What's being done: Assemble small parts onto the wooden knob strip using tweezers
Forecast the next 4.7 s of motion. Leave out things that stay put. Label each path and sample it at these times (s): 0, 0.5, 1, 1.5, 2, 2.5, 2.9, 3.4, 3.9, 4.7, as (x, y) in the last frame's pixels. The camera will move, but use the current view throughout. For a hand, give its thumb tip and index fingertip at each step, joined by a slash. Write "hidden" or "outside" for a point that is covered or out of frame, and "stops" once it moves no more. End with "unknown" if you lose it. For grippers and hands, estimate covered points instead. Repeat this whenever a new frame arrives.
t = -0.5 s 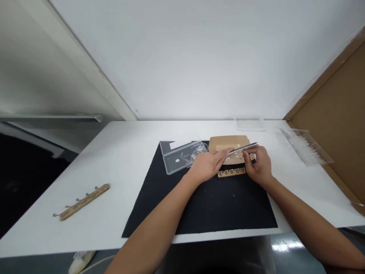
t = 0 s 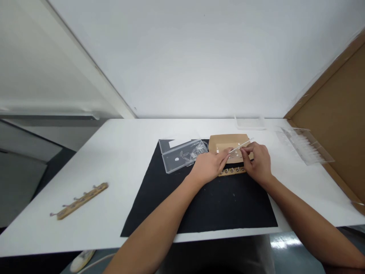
small clear artificial nail tip: (241, 148) (240, 147) (241, 146) (240, 145) (239, 147) (234, 152) (237, 149) (239, 148) (239, 149) (236, 151)

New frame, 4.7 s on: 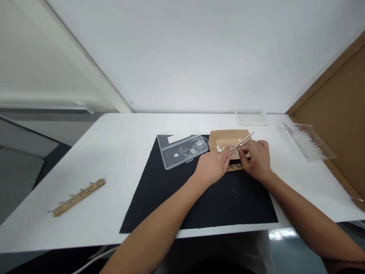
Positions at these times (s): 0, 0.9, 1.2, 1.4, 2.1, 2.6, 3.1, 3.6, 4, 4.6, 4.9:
black nail file: (241, 142) (235, 138) (235, 137) (234, 138) (244, 141) (245, 143) (245, 144) (243, 146) (243, 146) (240, 147) (240, 146)
small clear artificial nail tip: (237, 147) (242, 148) (240, 151) (243, 151) (248, 147) (251, 145) (250, 144) (247, 144) (249, 142) (239, 149) (241, 147)
left hand: (231, 154)/(230, 148) (225, 147)/(220, 144) (224, 146)/(219, 144) (226, 148)/(222, 145) (233, 153)/(234, 144) (234, 153)/(236, 148) (235, 154)/(238, 149) (235, 156)/(237, 150) stops
right hand: (241, 148)/(244, 152) (243, 149)/(246, 151) (241, 152)/(245, 153) (244, 151)/(247, 153) (249, 148)/(250, 153) (254, 146)/(255, 154) (251, 146)/(253, 153) (247, 147)/(250, 152) (248, 146)/(251, 150) (242, 149)/(245, 153) (243, 147)/(247, 152)

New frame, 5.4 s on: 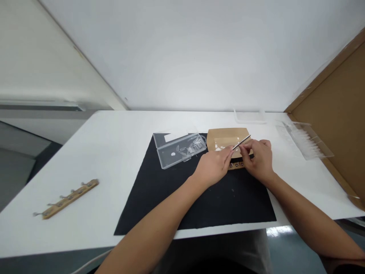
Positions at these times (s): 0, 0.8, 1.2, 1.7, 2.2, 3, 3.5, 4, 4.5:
small clear artificial nail tip: (240, 146) (244, 146) (242, 147) (240, 150) (239, 155) (245, 144) (243, 142) (243, 142) (238, 145)
left hand: (233, 154)/(233, 149) (229, 151)/(230, 148) (229, 152)/(230, 147) (231, 151)/(234, 139) (235, 156)/(241, 154) (234, 153)/(240, 140) (234, 151)/(241, 143) (234, 153)/(239, 143) (233, 152)/(237, 142)
right hand: (241, 147)/(245, 151) (244, 146)/(247, 150) (245, 146)/(244, 146) (242, 150)/(243, 150) (241, 156)/(242, 157) (246, 147)/(245, 148) (244, 146)/(245, 147) (244, 145)/(246, 150) (239, 147)/(242, 151)

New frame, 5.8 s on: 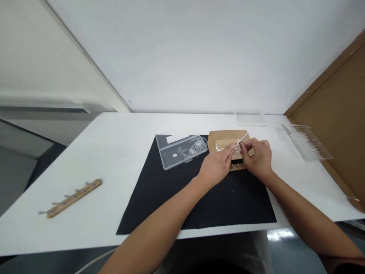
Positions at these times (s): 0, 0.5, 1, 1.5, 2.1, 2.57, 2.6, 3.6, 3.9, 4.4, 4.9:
small clear artificial nail tip: (240, 142) (238, 144) (237, 147) (238, 146) (235, 147) (238, 144) (238, 145) (236, 148) (236, 148) (234, 150) (237, 148)

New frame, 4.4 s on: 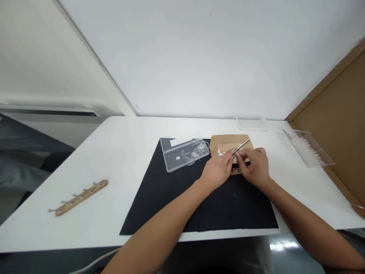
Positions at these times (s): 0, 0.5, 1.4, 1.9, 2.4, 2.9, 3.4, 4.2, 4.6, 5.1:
black nail file: (238, 148) (241, 147) (196, 139) (200, 144) (201, 150) stops
small clear artificial nail tip: (236, 154) (238, 152) (237, 154) (235, 157) (236, 157) (237, 156) (238, 158) (239, 166) stops
left hand: (233, 157)/(236, 149) (234, 157)/(236, 149) (195, 152)/(195, 139) (208, 149)/(207, 146) (230, 158)/(232, 158) (236, 157)/(238, 158) (239, 156)/(237, 159) (243, 164)/(240, 163) (243, 164)/(239, 163) (243, 165)/(237, 166)
right hand: (238, 154)/(241, 159) (239, 153)/(242, 158) (239, 156)/(242, 159) (237, 158)/(240, 160) (237, 159)/(242, 161) (238, 158)/(243, 160) (239, 159)/(244, 163) (237, 164)/(245, 167) (237, 163)/(243, 162) (237, 163)/(239, 160)

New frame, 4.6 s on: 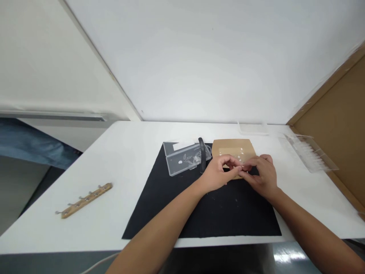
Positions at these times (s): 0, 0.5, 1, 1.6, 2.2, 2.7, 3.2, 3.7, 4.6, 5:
left hand: (244, 169)/(241, 168) (245, 169)/(238, 171) (242, 169)/(236, 170) (218, 153)/(217, 157) stops
right hand: (239, 168)/(244, 166) (238, 168)/(240, 164) (236, 169)/(238, 164) (222, 179)/(227, 171) (222, 177)/(227, 171) (223, 176)/(226, 170) (222, 178)/(226, 171) (222, 178)/(226, 172) (225, 174)/(227, 173) (225, 175)/(228, 176)

